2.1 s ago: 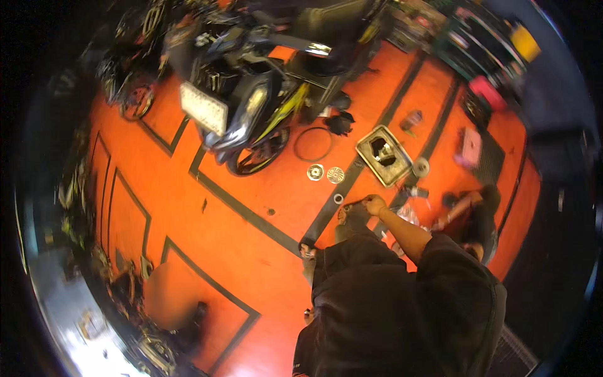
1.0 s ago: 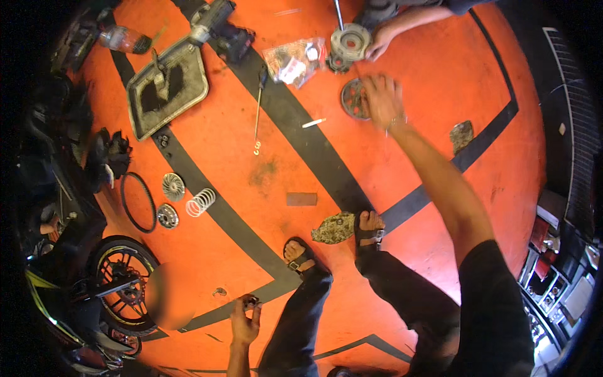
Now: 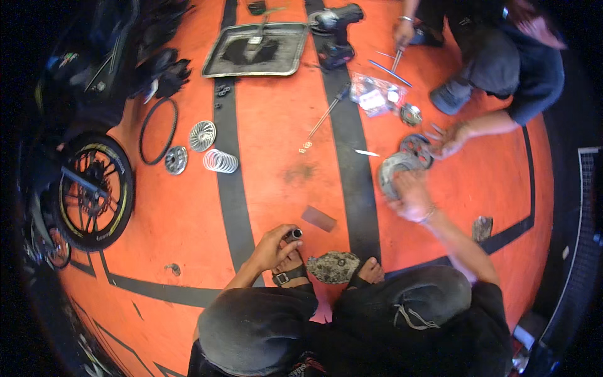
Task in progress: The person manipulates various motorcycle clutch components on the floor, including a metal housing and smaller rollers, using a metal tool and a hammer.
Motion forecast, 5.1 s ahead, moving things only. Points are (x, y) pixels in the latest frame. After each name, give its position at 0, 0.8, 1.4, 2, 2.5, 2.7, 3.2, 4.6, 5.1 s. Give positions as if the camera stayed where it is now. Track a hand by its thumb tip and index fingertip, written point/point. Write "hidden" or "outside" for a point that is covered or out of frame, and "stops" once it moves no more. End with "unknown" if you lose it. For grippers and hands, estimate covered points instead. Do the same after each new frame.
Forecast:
round metal clutch shoe assembly: (399, 175) (368, 194) stops
deep metal socket: (293, 235) (255, 256) (332, 203) (384, 200) (380, 202) (383, 201) (383, 204) (390, 201) (351, 174)
T-handle wrench: (395, 66) (392, 62) (422, 93) (477, 228) (418, 252) (432, 233) (425, 217) (423, 222) (429, 220)
left hand: (300, 244)/(298, 231) (261, 267)/(255, 256) (324, 222)/(325, 206) (379, 206)/(382, 194) (377, 208)/(377, 195) (380, 209)/(381, 195) (376, 211)/(381, 199) (382, 215)/(384, 204) (352, 180)/(349, 171)
right hand: (390, 197)/(395, 184) (390, 69)/(394, 66) (421, 63)/(414, 64) (487, 228)/(479, 223) (403, 288)/(399, 288) (418, 260)/(409, 260) (418, 234)/(420, 240) (421, 237)/(419, 245) (428, 243)/(425, 247)

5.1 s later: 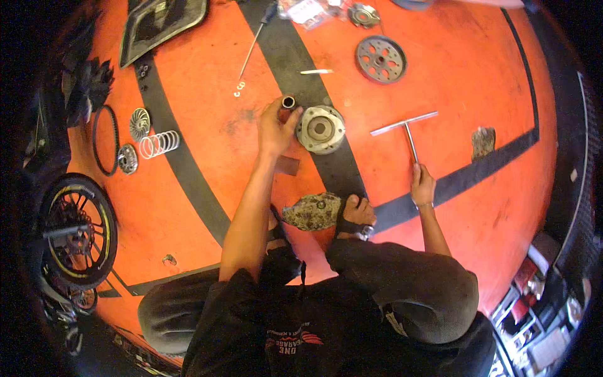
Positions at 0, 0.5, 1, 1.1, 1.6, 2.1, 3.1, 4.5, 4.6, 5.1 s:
deep metal socket: (287, 105) (240, 136) (235, 138) (239, 133) (238, 133) (238, 133) (238, 133) (331, 110) (330, 108) (342, 101)
T-handle wrench: (410, 139) (400, 128) stops
small metal E-clip: (242, 84) (242, 84) (239, 81) (244, 78) (295, 113) (343, 120) (334, 128) hidden hidden hidden
left hand: (299, 110)/(293, 100) (255, 132)/(247, 125) (254, 138)/(237, 129) (258, 136)/(238, 128) (304, 161)/(292, 154) (333, 154)/(319, 117) (330, 155)/(312, 115) (339, 116)/(324, 105) (340, 111)/(325, 103) (348, 122)/(337, 106)
right hand: (417, 164)/(415, 169) (270, 87)/(268, 82) (248, 82)/(244, 82) (253, 78)/(249, 77) (306, 120)/(306, 123) (349, 125)/(347, 121) (342, 133)/(336, 126) (337, 136)/(341, 116) (334, 132)/(342, 113) (334, 102)/(340, 92)

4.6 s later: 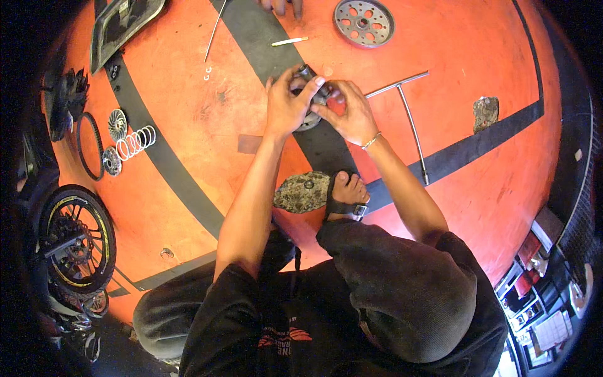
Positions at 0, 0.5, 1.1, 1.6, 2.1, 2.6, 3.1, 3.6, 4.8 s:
round metal clutch shoe assembly: (304, 109) (308, 110) (312, 108) (317, 111) (315, 108) (315, 109) (309, 103) (297, 80) (295, 73)
deep metal socket: (311, 78) (325, 70) (329, 73) (327, 74) (328, 84) (313, 68) (363, 81) (327, 89) (320, 82)
left hand: (324, 81)/(307, 74) (334, 92)/(322, 75) (343, 94)/(329, 85) (341, 94)/(330, 83) (343, 96)/(329, 82) (327, 84)/(320, 76) (304, 91)/(307, 74) (299, 88)/(286, 67) (324, 90)/(318, 75)
right hand: (320, 105)/(328, 83) (316, 71)/(323, 60) (322, 82)/(330, 72) (321, 84)/(329, 75) (264, 40)/(264, 21) (302, 76)/(320, 71) (366, 73)/(369, 80) (321, 96)/(331, 84) (415, 150)/(428, 146)

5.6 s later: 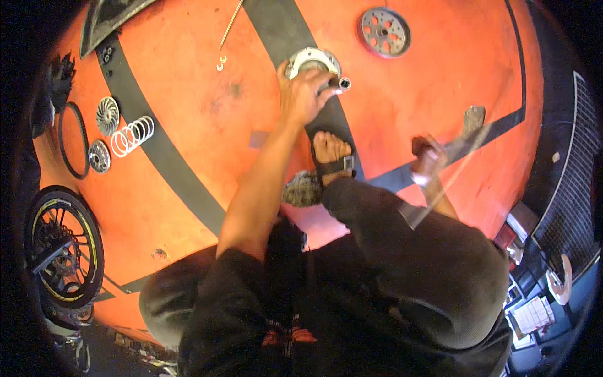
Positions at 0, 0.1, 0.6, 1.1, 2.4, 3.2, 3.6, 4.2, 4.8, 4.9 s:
deep metal socket: (341, 84) (337, 88) (340, 82) (334, 79) (324, 108) (354, 104) stops
T-handle wrench: (440, 179) (386, 91) (406, 109) (359, 92) (406, 102) stops
small metal E-clip: (220, 67) (220, 67) (220, 67) (220, 67) (209, 70) (292, 66) (352, 74) (341, 56) (358, 40) (358, 40)
left hand: (337, 90)/(334, 77) (329, 94)/(328, 81) (331, 87)/(328, 72) (330, 85)/(330, 70) (232, 70)/(219, 66) (310, 72)/(312, 64) (335, 86)/(345, 81) (318, 73)/(316, 62) (342, 59)/(340, 47) (341, 56)/(338, 47)
right hand: (427, 145)/(415, 156) (416, 135)/(412, 151) (403, 144)/(398, 157) (385, 126)/(389, 135) (326, 100)/(335, 80) (357, 87)/(356, 83) (351, 79)/(348, 81) (347, 61)/(345, 65) (364, 49)/(359, 56) (364, 51)/(355, 55)

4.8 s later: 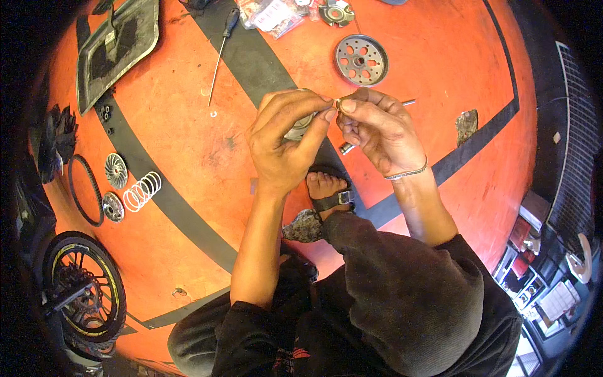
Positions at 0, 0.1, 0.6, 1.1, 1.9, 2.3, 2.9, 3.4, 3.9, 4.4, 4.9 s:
round metal clutch shoe assembly: (299, 123) (299, 123) (299, 123) (295, 115) (300, 128) (305, 139) (306, 139) (312, 148) (314, 148) (305, 146) (300, 121)
deep metal socket: (348, 147) (348, 147) (348, 147) (348, 147) (348, 147) (337, 127) (311, 120) (316, 121) (318, 139) (333, 123) (334, 124)
small metal E-clip: (336, 104) (336, 104) (332, 95) (319, 107) hidden hidden hidden hidden hidden hidden hidden
left hand: (328, 114)/(324, 104) (327, 111)/(322, 104) (327, 100)/(331, 100) (282, 115)/(269, 97) (296, 125)/(278, 103) (304, 127)/(300, 111) (322, 132)/(310, 110) (333, 142)/(319, 124) (336, 147)/(318, 128) (306, 140)/(309, 125) (295, 130)/(278, 125)
right hand: (347, 103)/(344, 110) (347, 105)/(340, 109) (341, 102)/(336, 97) (321, 109)/(325, 109) (335, 132)/(333, 115) (337, 129)/(337, 110) (314, 128)/(307, 108) (315, 127)/(316, 114) (276, 134)/(258, 92) (334, 110)/(336, 113) (331, 128)/(337, 116)

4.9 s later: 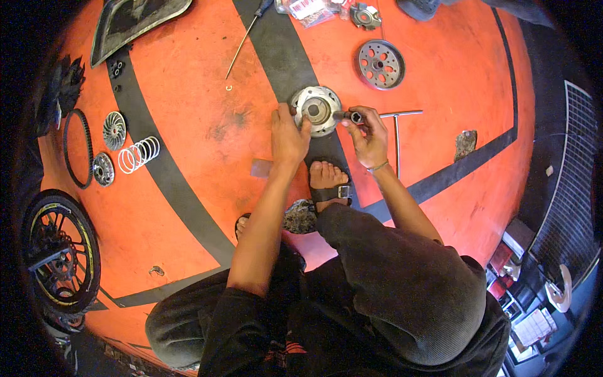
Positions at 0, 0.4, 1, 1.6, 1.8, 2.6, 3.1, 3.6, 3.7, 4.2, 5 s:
deep metal socket: (351, 117) (342, 119) (348, 118) (348, 118) (349, 118) (294, 71) stops
T-handle wrench: (397, 134) (397, 134) (386, 143) (404, 137) (376, 134) (391, 139) (388, 135) (394, 126) stops
small metal E-clip: (229, 88) (229, 88) (229, 88) (229, 88) (229, 88) (229, 88) (229, 88) (265, 81) (317, 91) (372, 131) (342, 101)
left hand: (308, 119)/(293, 111) (341, 125)/(339, 109) (341, 126)/(342, 110) (342, 125)/(341, 110) (341, 124)/(341, 109) (298, 81)/(290, 70) (233, 94)/(220, 97) (259, 83)/(255, 83) (305, 96)/(302, 89) (350, 134)/(366, 124) (308, 122)/(302, 87)
right hand: (345, 121)/(352, 111) (359, 137)/(379, 119) (400, 162)/(400, 169) (406, 155)/(406, 160) (396, 153)/(399, 158) (397, 164)/(400, 164) (388, 148)/(392, 144) (367, 134)/(367, 132) (367, 126)/(361, 124) (373, 129)/(365, 131) (341, 103)/(348, 97)

